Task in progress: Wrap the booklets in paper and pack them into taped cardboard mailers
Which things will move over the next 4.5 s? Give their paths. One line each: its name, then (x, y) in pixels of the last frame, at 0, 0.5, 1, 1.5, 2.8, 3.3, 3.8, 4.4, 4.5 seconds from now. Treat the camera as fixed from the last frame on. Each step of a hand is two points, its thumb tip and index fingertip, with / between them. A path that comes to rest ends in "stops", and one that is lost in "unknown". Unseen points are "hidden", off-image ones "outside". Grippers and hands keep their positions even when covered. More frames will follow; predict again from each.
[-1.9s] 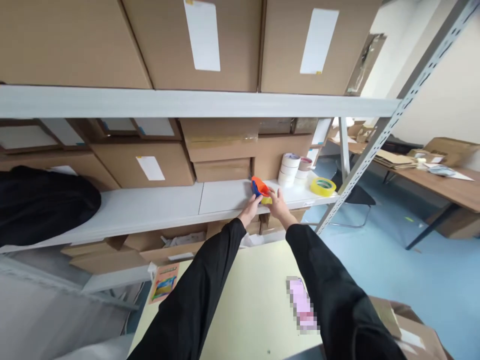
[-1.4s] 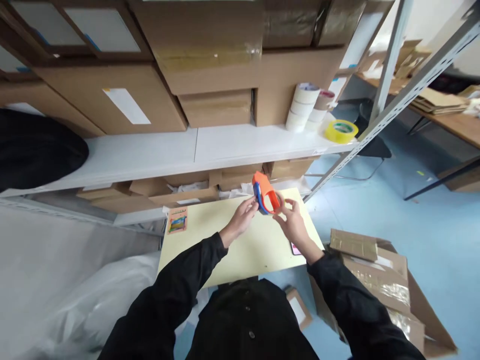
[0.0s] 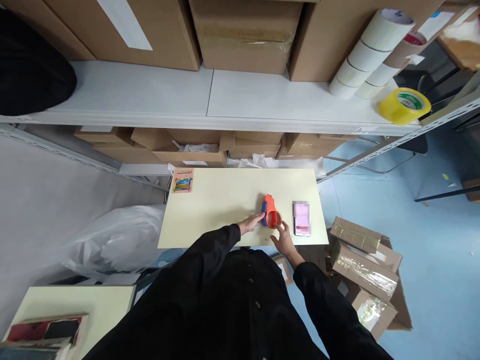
small white paper scrap: hidden hidden hidden hidden hidden hidden (146, 238) (137, 229) (137, 226)
left hand: (266, 212)/(267, 214) (256, 223)/(252, 217) (205, 244)/(201, 236) (158, 283)/(159, 271) outside (87, 287)/(98, 280) (110, 244)/(113, 248) (92, 250)/(89, 250) (90, 252)/(85, 254)
right hand: (274, 237)/(273, 225) (276, 233)/(276, 222) (249, 231)/(245, 230) (211, 251)/(210, 251) (81, 354)/(83, 354) (123, 259)/(123, 256) (129, 253)/(121, 253) (99, 248)/(101, 246) (88, 249)/(93, 244)

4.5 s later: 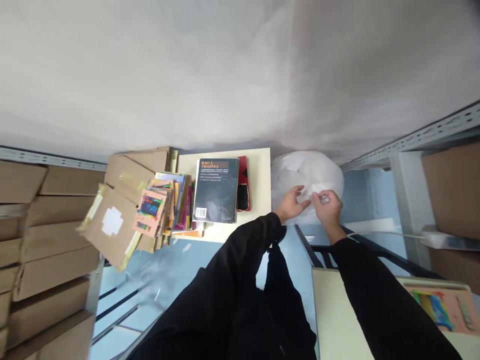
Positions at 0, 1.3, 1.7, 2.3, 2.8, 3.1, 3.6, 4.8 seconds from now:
long white wrapping paper sheet: hidden hidden hidden (305, 199) (333, 206) (331, 249) outside outside
small white paper scrap: (317, 192) (293, 216) (285, 269) (277, 236) stops
left hand: (311, 201)/(302, 185) (279, 213)/(285, 212) (294, 243)/(297, 238) (290, 208)/(291, 201) (314, 222)/(302, 189) (336, 247)/(335, 183) outside/(354, 353) outside
right hand: (312, 194)/(317, 194) (313, 218)/(313, 213) (312, 209)/(311, 203) (304, 195)/(299, 196) (349, 219)/(330, 205) (383, 239)/(357, 218) outside outside

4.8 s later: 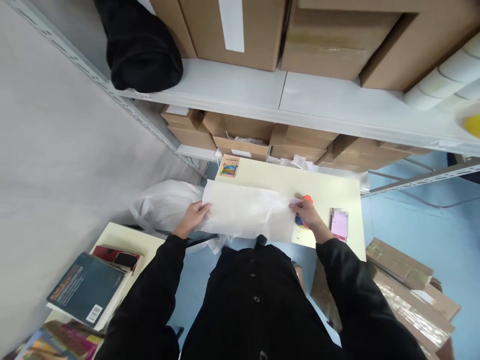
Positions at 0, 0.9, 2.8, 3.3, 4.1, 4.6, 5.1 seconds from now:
small peach booklet with colorful picture: (229, 167) (229, 167) (229, 170) (258, 203) (269, 212) stops
left hand: (212, 205)/(210, 210) (218, 202)/(218, 198) (224, 169)/(224, 172) (247, 209)/(249, 208) (263, 223)/(264, 214) (263, 229)/(265, 219) (261, 229)/(265, 220)
right hand: (288, 206)/(290, 206) (287, 205)/(291, 197) (233, 173)/(234, 173) (263, 210)/(264, 210) (280, 224)/(282, 219) (276, 221)/(286, 213) unknown

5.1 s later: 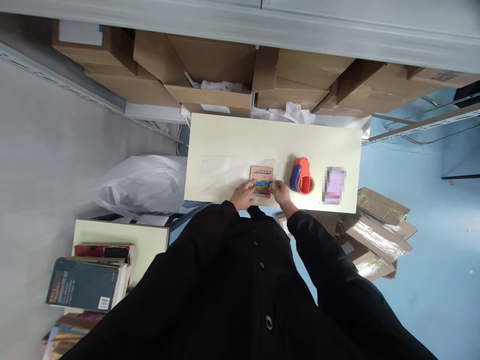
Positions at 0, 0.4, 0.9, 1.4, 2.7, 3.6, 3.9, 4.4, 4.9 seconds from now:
small peach booklet with colorful picture: (261, 181) (260, 180) (260, 182) (251, 172) (257, 166) (226, 166) (227, 168) (227, 175) (209, 159)
long white wrapping paper sheet: (239, 177) (238, 176) (238, 183) (243, 177) (248, 169) (228, 166) (229, 168) (227, 174) (211, 159)
left hand: (253, 201)/(256, 190) (255, 201)/(257, 190) (250, 198)/(252, 189) (216, 188)/(214, 185) (225, 183)/(223, 187) (222, 188)/(225, 187) (226, 185)/(226, 185) (225, 187)/(223, 189) (206, 172)/(204, 178)

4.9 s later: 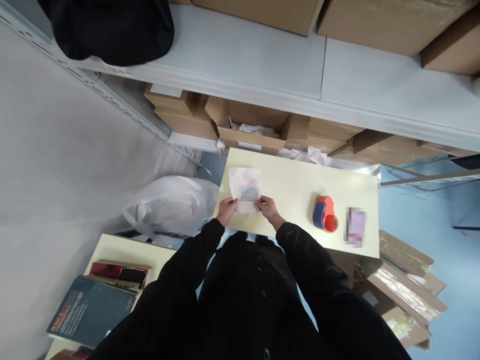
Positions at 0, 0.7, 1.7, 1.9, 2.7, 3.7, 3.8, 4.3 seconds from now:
small peach booklet with colorful picture: (248, 190) (239, 164) stops
long white wrapping paper sheet: (246, 189) (237, 163) stops
right hand: (257, 201)/(255, 201) (247, 178)/(246, 176) (272, 218)/(271, 214) (274, 222)/(273, 218) (286, 217)/(284, 215) (285, 222)/(281, 214) (283, 221)/(279, 212) (242, 239)/(240, 233)

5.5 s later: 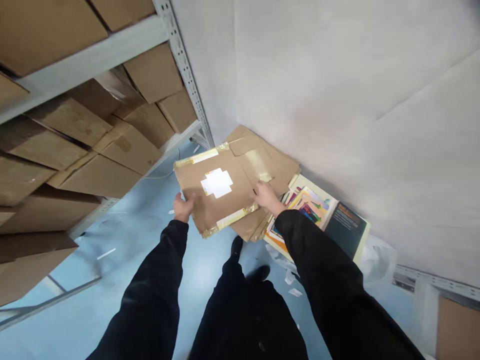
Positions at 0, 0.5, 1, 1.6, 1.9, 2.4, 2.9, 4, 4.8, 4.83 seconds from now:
brown cardboard mailer box with white label: (223, 184) (216, 179) (209, 167) (189, 178) (160, 176) hidden hidden hidden hidden hidden
right hand: (251, 197)/(251, 188) (248, 185)/(249, 169) (250, 140)/(246, 122) (263, 178)/(255, 176) (305, 158)/(309, 141) unknown

